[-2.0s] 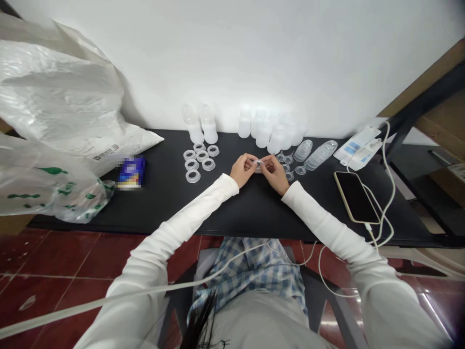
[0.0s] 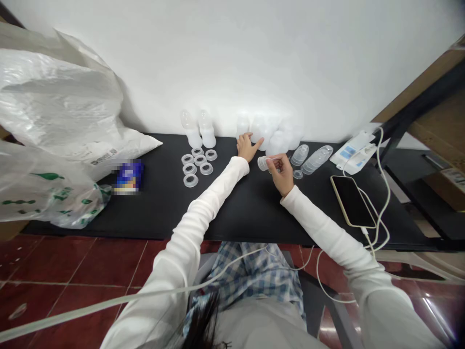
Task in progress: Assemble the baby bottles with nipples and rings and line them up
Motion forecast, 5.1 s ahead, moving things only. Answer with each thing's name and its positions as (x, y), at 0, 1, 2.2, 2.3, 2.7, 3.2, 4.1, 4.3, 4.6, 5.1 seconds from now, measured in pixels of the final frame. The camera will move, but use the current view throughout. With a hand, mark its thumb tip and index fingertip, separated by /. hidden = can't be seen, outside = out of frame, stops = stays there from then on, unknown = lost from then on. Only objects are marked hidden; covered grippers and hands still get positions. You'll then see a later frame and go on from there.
frosted baby bottle: (243, 127) (242, 142) (240, 169) (240, 168) (243, 173) (241, 169) (249, 168) (241, 162) (238, 158) (241, 162)
translucent screw ring: (262, 164) (269, 155) (257, 168) (257, 167) (260, 174) (258, 167) (268, 166) (260, 157) (254, 152) (256, 159)
clear silicone nipple: (268, 162) (274, 157) (264, 168) (264, 167) (266, 175) (264, 168) (267, 159) (268, 156) (261, 149) (263, 157)
clear dome cap: (327, 151) (327, 151) (327, 151) (327, 151) (327, 151) (327, 151) (327, 151) (327, 151) (327, 151) (299, 156)
left hand: (262, 140)/(253, 135) (242, 153)/(235, 140) (231, 154)/(235, 164) (231, 155)/(235, 163) (238, 157)/(239, 165) (234, 153)/(237, 164) (251, 177)/(251, 163) (244, 164)/(241, 155) (235, 153)/(234, 153) (234, 155)/(237, 157)
right hand: (267, 159)/(269, 162) (274, 157)/(275, 152) (263, 170)/(260, 173) (262, 171)/(259, 168) (264, 167)/(267, 180) (258, 176)/(255, 162) (272, 160)/(270, 158) (312, 139)/(323, 131) (319, 144)/(324, 144) (295, 149)/(292, 149)

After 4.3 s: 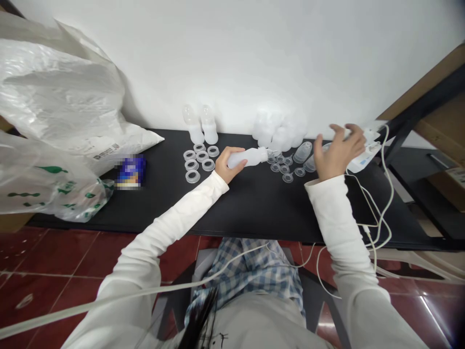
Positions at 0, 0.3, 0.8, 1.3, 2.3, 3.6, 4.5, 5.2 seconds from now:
frosted baby bottle: (243, 158) (240, 154) (243, 159) (245, 167) (247, 167) (240, 142) (223, 124) (222, 130)
translucent screw ring: (262, 154) (256, 148) (258, 156) (263, 168) (264, 165) (246, 131) (222, 114) (221, 117)
translucent screw ring: (209, 165) (209, 165) (209, 165) (209, 165) (209, 165) (209, 165) (209, 165) (231, 161)
clear silicone nipple: (270, 153) (263, 146) (266, 155) (269, 168) hidden hidden (221, 108) (220, 109)
clear silicone nipple: (275, 168) (275, 168) (275, 168) hidden hidden hidden hidden (262, 167)
clear dome cap: (331, 148) (330, 148) (302, 153) (274, 166) (271, 165) (249, 127) (221, 109) (220, 110)
left hand: (247, 161)/(243, 151) (237, 149)/(236, 150) (236, 151)/(239, 154) (241, 152)/(242, 162) (252, 161)/(244, 162) (244, 148)/(235, 132) (233, 135)/(228, 128) (241, 172)/(245, 160)
right hand: (316, 136)/(327, 128) (323, 141)/(327, 142) (298, 146)/(295, 146) (268, 165)/(269, 160) (273, 154)/(270, 161) (268, 156)/(271, 148) (272, 165)/(266, 160) (256, 167)/(260, 161)

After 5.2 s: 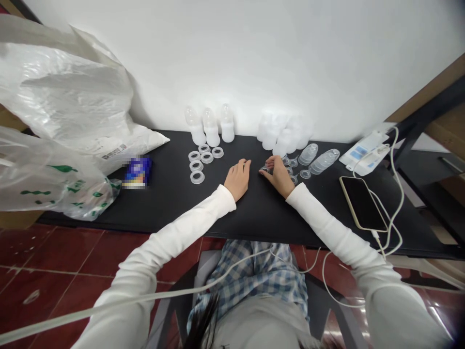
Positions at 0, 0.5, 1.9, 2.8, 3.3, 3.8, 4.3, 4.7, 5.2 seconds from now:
translucent screw ring: (235, 162) (251, 160) (263, 166) (262, 164) (261, 166) (262, 165) (259, 165) (262, 165) (276, 163)
clear silicone nipple: (267, 169) (263, 166) (263, 167) (263, 166) (261, 168) (262, 167) (261, 168) (264, 165) (281, 162)
left hand: (245, 174)/(249, 162) (255, 158)/(254, 153) (265, 164)/(260, 161) (264, 165)/(255, 165) (262, 168)/(253, 167) (265, 166)/(255, 166) (263, 162)/(254, 164) (259, 167)/(258, 159) (275, 146)/(263, 134)
right hand: (260, 169)/(265, 163) (259, 172)/(259, 167) (264, 163)/(261, 163) (264, 164)/(261, 158) (260, 166)/(260, 163) (264, 162)/(261, 162) (267, 164)/(266, 157) (266, 163)/(267, 163) (282, 155)/(284, 160)

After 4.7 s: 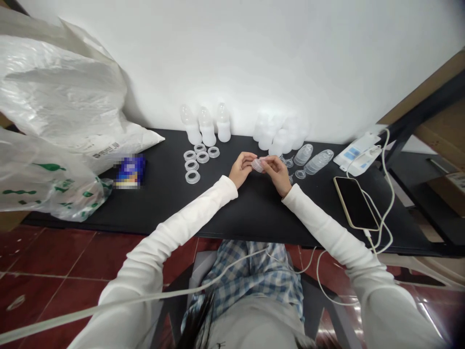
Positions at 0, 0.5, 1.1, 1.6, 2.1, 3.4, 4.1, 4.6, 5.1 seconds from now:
frosted baby bottle: (265, 137) (264, 137) (252, 152) (244, 161) (240, 167) (254, 171) (252, 173) (244, 160) (240, 163)
translucent screw ring: (257, 165) (271, 163) (275, 153) (264, 160) (258, 167) (272, 171) (269, 173) (263, 156) (258, 160)
clear silicone nipple: (260, 165) (277, 162) (280, 156) (271, 160) (265, 167) hidden hidden (270, 154) (265, 159)
clear dome cap: (328, 155) (328, 155) (328, 155) (328, 155) (328, 155) (328, 155) (328, 155) (320, 154) (313, 153)
left hand: (254, 167)/(254, 159) (271, 146)/(259, 134) (253, 161)/(250, 148) (249, 171)/(246, 151) (237, 151)/(238, 164) (251, 177)/(257, 173) (255, 181)/(257, 165) (249, 164)/(243, 153) (236, 152)/(238, 157)
right hand: (262, 163)/(262, 163) (278, 155)/(279, 160) (282, 152)/(283, 154) (269, 164)/(268, 156) (264, 171)/(261, 170) (278, 159)/(269, 168) (270, 163)/(267, 164) (314, 140)/(323, 140) (309, 145)/(304, 144)

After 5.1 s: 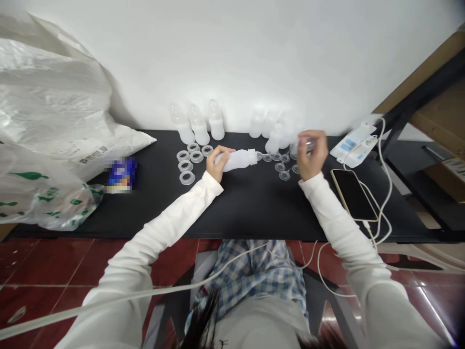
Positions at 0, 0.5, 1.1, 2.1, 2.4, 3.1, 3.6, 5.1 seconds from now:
frosted baby bottle: (234, 160) (240, 170) (247, 166) (243, 152) (226, 132) (219, 137) stops
translucent screw ring: (252, 156) (258, 170) (263, 163) (254, 146) (225, 122) (217, 124) stops
translucent screw ring: (207, 150) (207, 150) (207, 150) (207, 150) (207, 150) (206, 150) (242, 158) (250, 165)
clear silicone nipple: (260, 155) (265, 171) hidden (261, 144) (225, 116) (216, 117) stops
clear silicone nipple: (267, 158) (267, 158) (267, 158) (267, 158) (267, 158) (266, 158) (264, 158) (253, 165)
clear dome cap: (308, 146) (267, 171) (269, 162) (261, 144) (225, 116) (216, 116) stops
left hand: (229, 150)/(233, 154) (236, 153)/(238, 165) (252, 174)/(245, 160) (243, 157)/(238, 146) (233, 137)/(220, 125) (223, 157)/(213, 148) (244, 162)/(243, 158) (254, 162)/(254, 160)
right hand: (304, 138)/(299, 137) (255, 177)/(260, 169) (269, 151)/(270, 160) (269, 148)/(263, 149) (265, 158)/(265, 157) (265, 161)/(266, 158) (263, 161)/(264, 157) (251, 162)/(257, 162)

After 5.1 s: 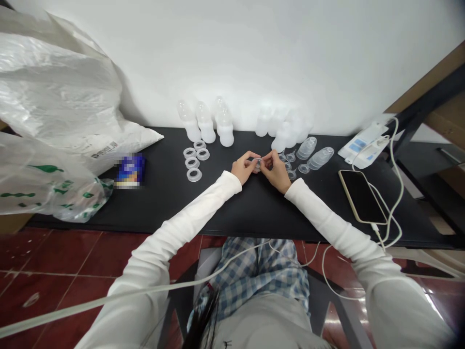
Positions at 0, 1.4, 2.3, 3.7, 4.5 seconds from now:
frosted baby bottle: (262, 123) (262, 123) (262, 123) (262, 122) (243, 162)
translucent screw ring: (256, 164) (260, 161) (258, 161) (281, 149) (262, 159)
clear silicone nipple: (259, 164) (259, 162) (258, 163) (286, 150) (269, 159)
left hand: (260, 161)/(260, 159) (262, 163)/(252, 158) (262, 161)/(252, 161) (268, 129)/(257, 125) (246, 163)/(244, 158)
right hand: (257, 161)/(264, 161) (260, 159)/(258, 154) (255, 160)/(259, 157) (288, 141)/(287, 147) (268, 161)/(266, 159)

